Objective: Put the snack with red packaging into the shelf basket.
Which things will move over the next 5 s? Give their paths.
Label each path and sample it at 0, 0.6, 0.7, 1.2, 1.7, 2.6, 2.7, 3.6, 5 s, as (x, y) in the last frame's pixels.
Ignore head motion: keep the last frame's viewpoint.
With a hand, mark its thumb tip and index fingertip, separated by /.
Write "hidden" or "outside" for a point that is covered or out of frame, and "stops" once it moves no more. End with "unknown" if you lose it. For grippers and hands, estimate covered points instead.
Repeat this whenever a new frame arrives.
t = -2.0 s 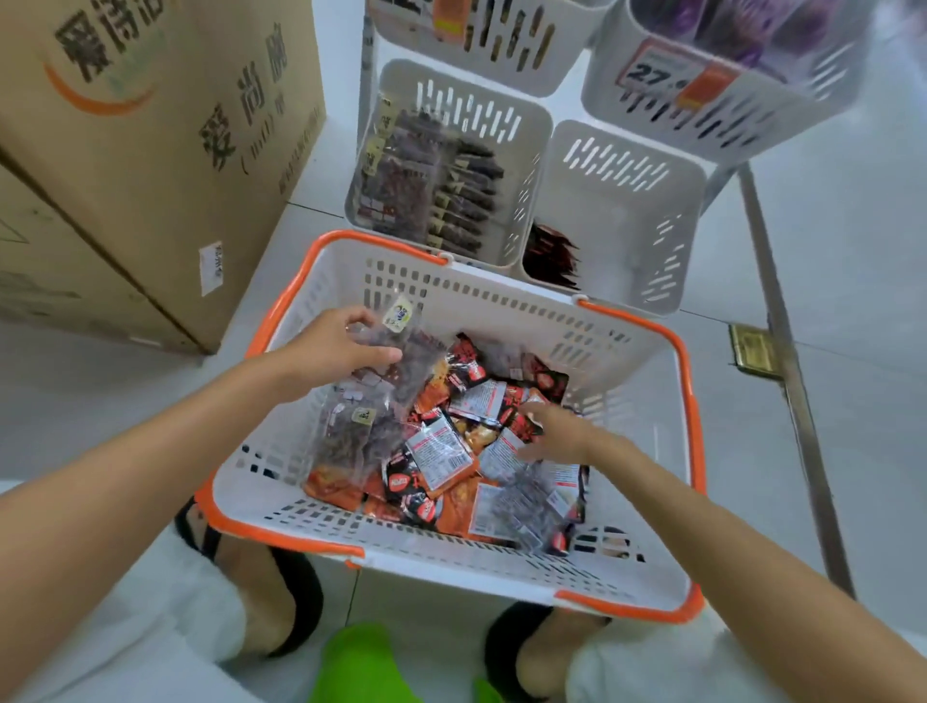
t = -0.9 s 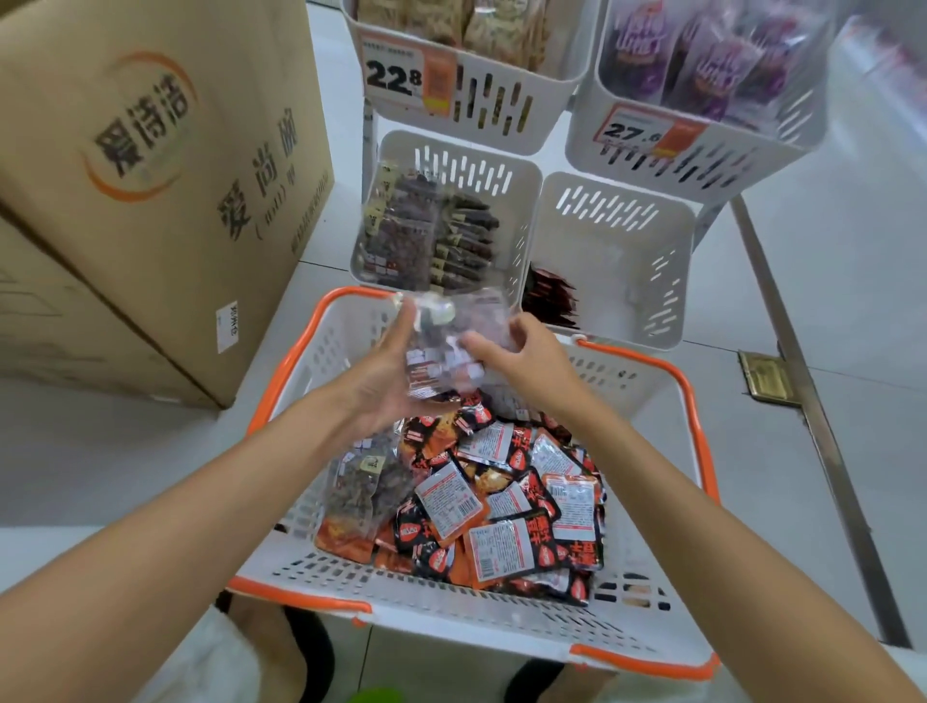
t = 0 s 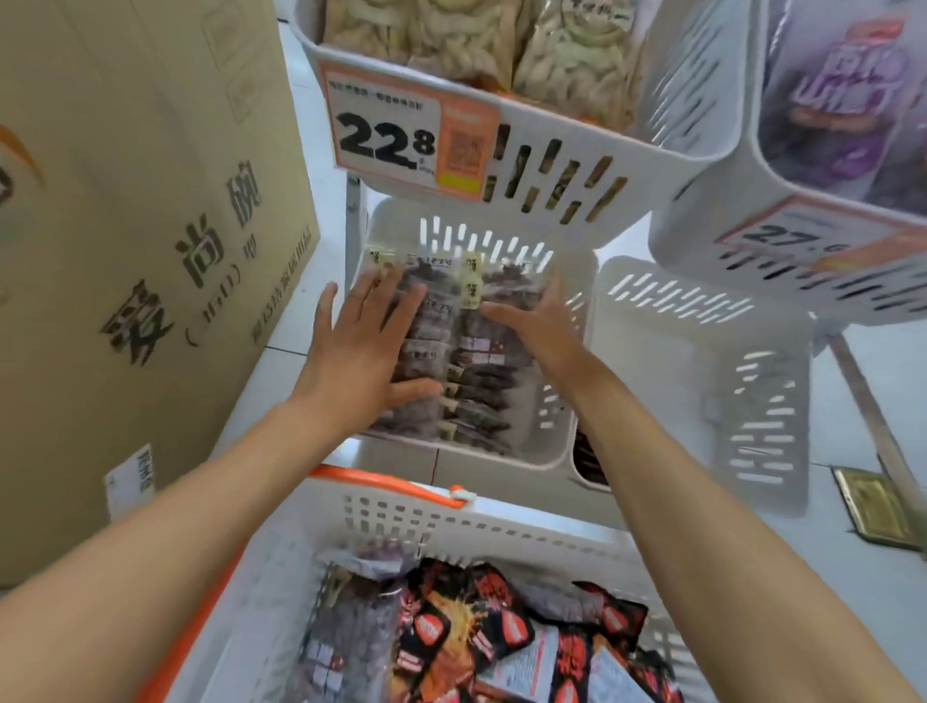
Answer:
clear packets of dark dried fruit: (500, 312) (511, 335) stops
clear packets of dark dried fruit: outside outside outside outside (260, 638) (512, 615) (526, 592) (510, 385) (504, 402)
clear packet of dark dried fruit: (553, 597) (553, 597) (553, 597) (553, 597) (553, 597) (553, 597) (553, 597) (553, 597) (315, 489)
left hand: (435, 386)/(409, 291) (413, 432)/(373, 326) (388, 493)/(347, 377) outside/(252, 550) (280, 664)/(254, 617) outside/(518, 547) outside/(534, 568) (410, 403)/(414, 306) (296, 603)/(296, 547)
right hand: (478, 306)/(548, 264) (476, 421)/(538, 331) (439, 539)/(475, 435) outside outside (553, 555)/(569, 542) (569, 522)/(599, 503) (497, 389)/(575, 320) (381, 698)/(405, 602)

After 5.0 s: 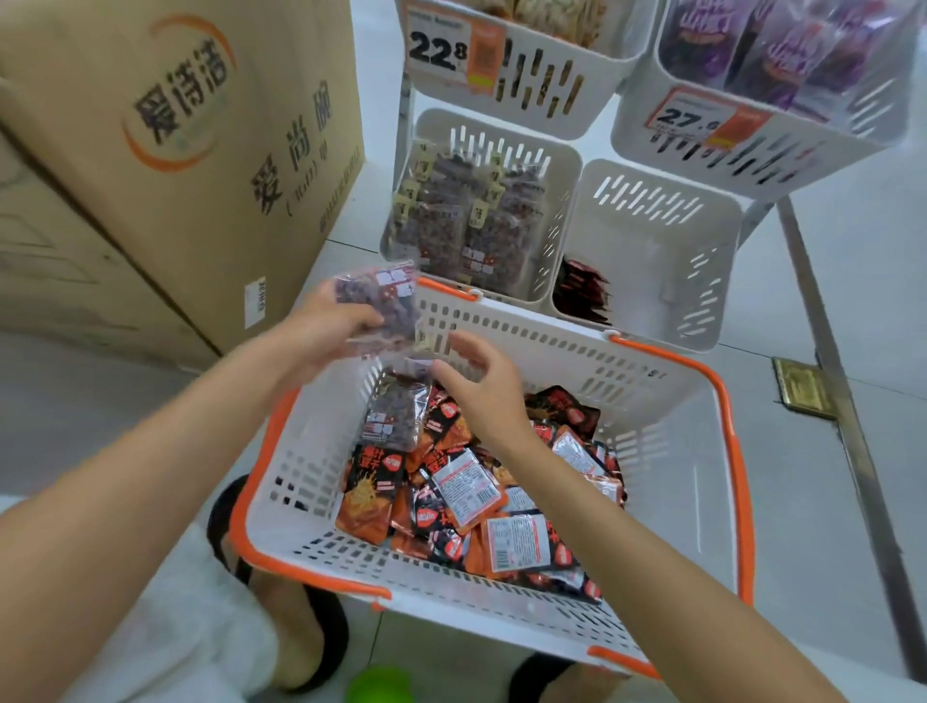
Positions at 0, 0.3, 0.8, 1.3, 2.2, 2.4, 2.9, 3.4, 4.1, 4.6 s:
clear packet of dark dried fruit: (395, 410) (394, 408) (470, 307) (514, 307) (498, 242) stops
clear packet of dark dried fruit: (378, 306) (336, 321) (394, 311) (460, 266) (500, 266) (490, 286) (572, 261) (566, 255) (558, 274) (539, 275)
left hand: (381, 323)/(380, 298) (331, 339)/(340, 300) (407, 277)/(409, 291) (454, 280)/(462, 259) (481, 256)/(472, 161) (462, 280)/(473, 190) (481, 262)/(491, 187) (553, 257)/(555, 184) (487, 269)/(514, 194) (487, 272)/(514, 194)
right hand: (428, 364)/(440, 336) (394, 419)/(430, 377) (505, 326)/(509, 280) (521, 319)/(518, 305) (504, 265)/(516, 237) (491, 284)/(519, 246) (574, 262)/(603, 201) (589, 242)/(607, 205) (552, 258)/(566, 248) (526, 282)/(542, 240)

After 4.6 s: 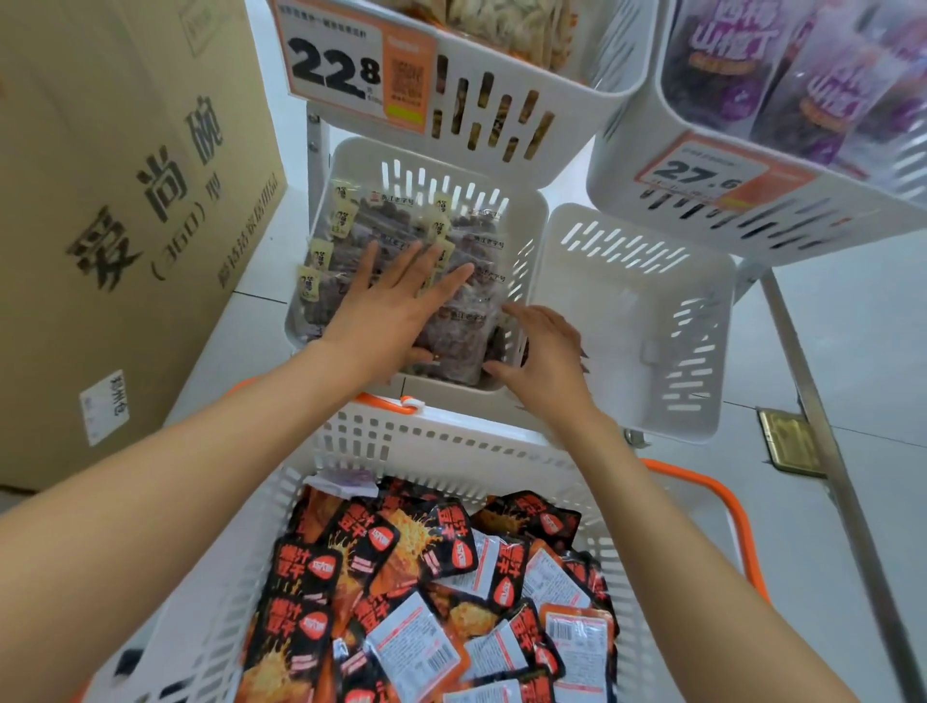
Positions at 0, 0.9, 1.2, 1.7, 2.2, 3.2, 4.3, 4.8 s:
purple snack packet: (343, 483) (366, 488) (338, 514) (383, 585) (357, 569) (453, 347) (556, 314) (891, 259)
red and black snack packets: (414, 645) (414, 645) (414, 645) (439, 592) (402, 598) (603, 397) (568, 341) (568, 341)
left hand: (433, 351)/(463, 256) (410, 578)/(402, 471) (368, 552)/(372, 530) (428, 591)/(426, 595) (404, 626)/(401, 613) (491, 373)/(477, 345) (581, 358)/(597, 309) (857, 282)/(872, 176)
right hand: (483, 363)/(502, 306) (394, 461)/(376, 475) (440, 626)/(461, 602) (471, 631)/(471, 638) outside (615, 398)/(625, 397) (587, 326)/(599, 265) (843, 283)/(865, 219)

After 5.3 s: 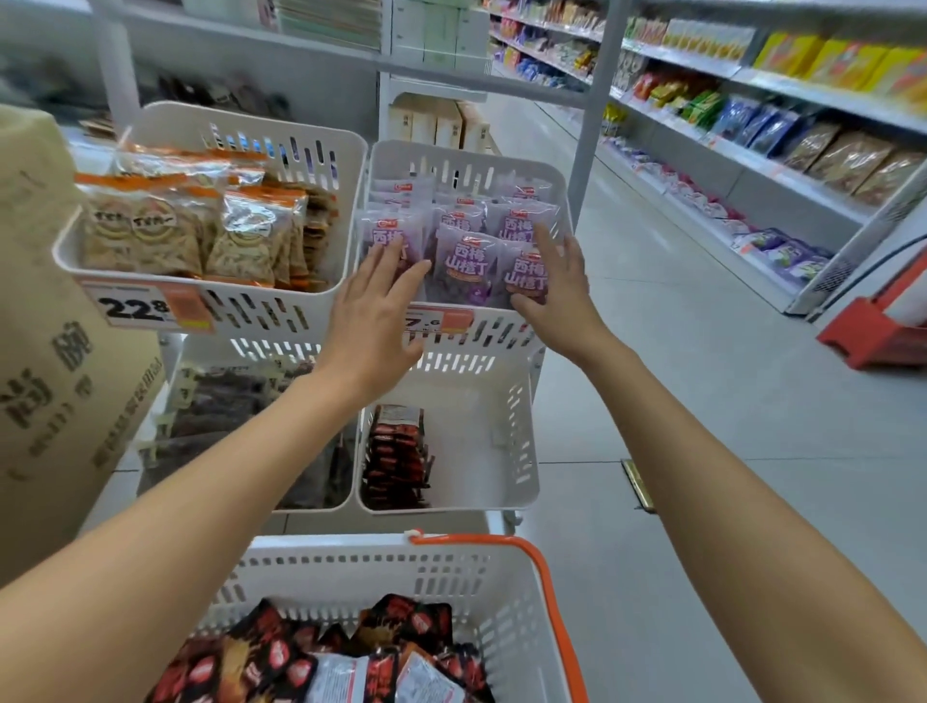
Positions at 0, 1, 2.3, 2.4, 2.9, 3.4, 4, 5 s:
red and black snack packets: hidden outside outside outside (269, 652) (366, 474) (393, 420) (390, 420)
left hand: (425, 337)/(421, 254) outside/(298, 639) (246, 696)/(240, 702) (236, 694)/(227, 689) (300, 650)/(289, 623) (370, 512)/(363, 444) (384, 501)/(359, 431) (381, 503)/(356, 434)
right hand: (516, 293)/(541, 222) (362, 699)/(356, 655) outside/(440, 677) outside/(427, 693) (306, 624)/(361, 561) (388, 485)/(391, 466) (386, 445)/(397, 410) (397, 487)/(430, 446)

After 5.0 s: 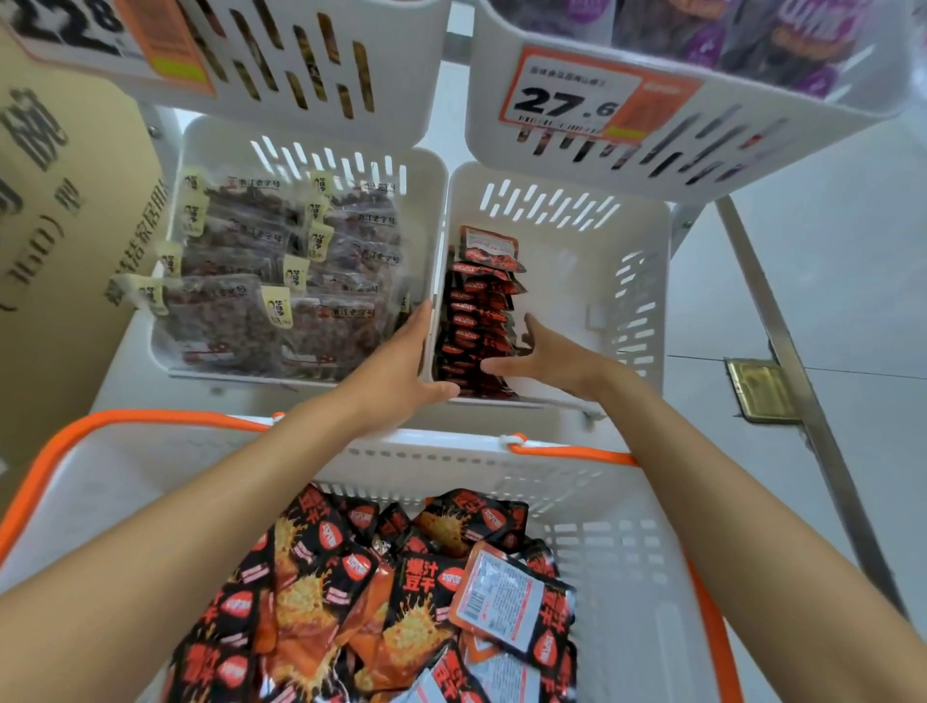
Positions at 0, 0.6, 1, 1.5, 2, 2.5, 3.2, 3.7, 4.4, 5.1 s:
red and black snack packets: (510, 604) (487, 596) (310, 621) (343, 682) (305, 624) (386, 579) (585, 290) (483, 250) (497, 235) (497, 235)
left hand: (462, 387)/(428, 295) (364, 571)/(371, 516) (285, 670)/(255, 698) outside/(364, 690) (308, 655)/(304, 609) (392, 660)/(400, 595) (497, 385)/(473, 280) (485, 400)/(431, 277) (478, 393)/(430, 275) (318, 627)/(310, 553)
right hand: (478, 368)/(513, 319) (512, 645)/(504, 602) (399, 688)/(408, 568) outside/(364, 691) (470, 622)/(458, 610) (379, 621)/(450, 466) (587, 318)/(618, 287) (474, 262)/(487, 235) (477, 276)/(523, 205) outside/(483, 589)

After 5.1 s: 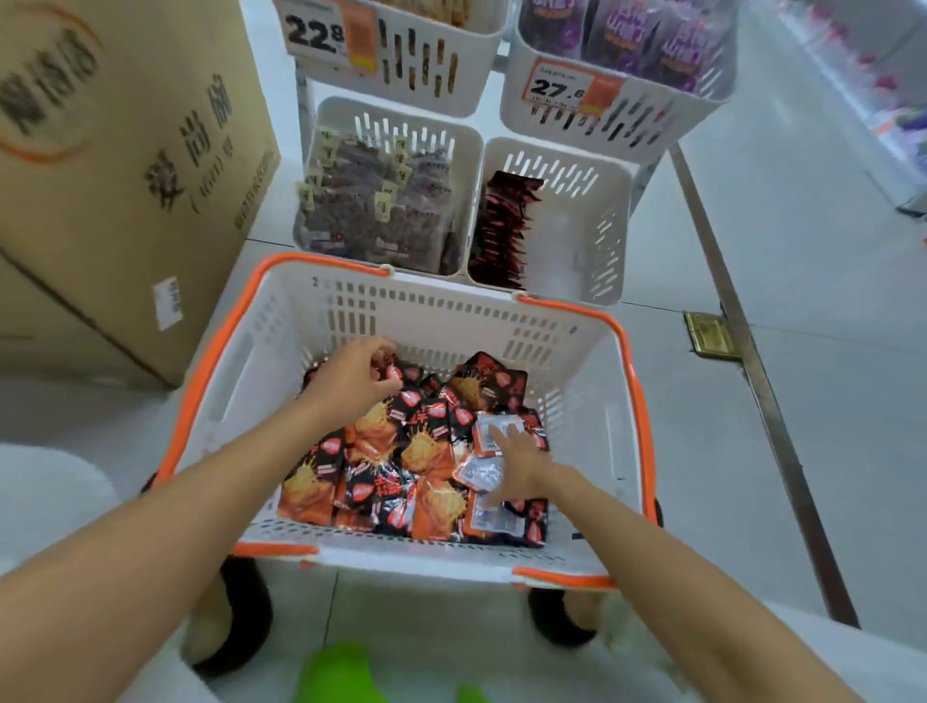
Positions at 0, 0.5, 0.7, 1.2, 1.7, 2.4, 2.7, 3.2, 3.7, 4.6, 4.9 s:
red and black snack packets: (495, 435) (471, 398) (445, 389) (446, 370) (524, 267) (541, 288) stops
red and black snack packet: (503, 517) (503, 517) (503, 517) (503, 517) (503, 517) (503, 517) (503, 517) (503, 517) (503, 517) (493, 520) (460, 380)
left hand: (404, 382)/(397, 349) (470, 418)/(472, 346) (433, 411)/(422, 385) (428, 353)/(427, 358) (513, 312)/(523, 272) (501, 294)/(474, 208) (496, 295)/(478, 211) (502, 288)/(487, 223) (398, 359)/(402, 326) (395, 409)/(375, 407) (390, 405)/(377, 405)
right hand: (484, 505)/(493, 429) (488, 395)/(481, 379) (480, 426)/(490, 367) (470, 360)/(465, 359) (529, 280)/(525, 222) (534, 281)/(527, 273) (530, 284)/(525, 277) (531, 284)/(539, 254) (500, 473)/(489, 409) (486, 526)/(478, 481) (477, 388)/(468, 381)

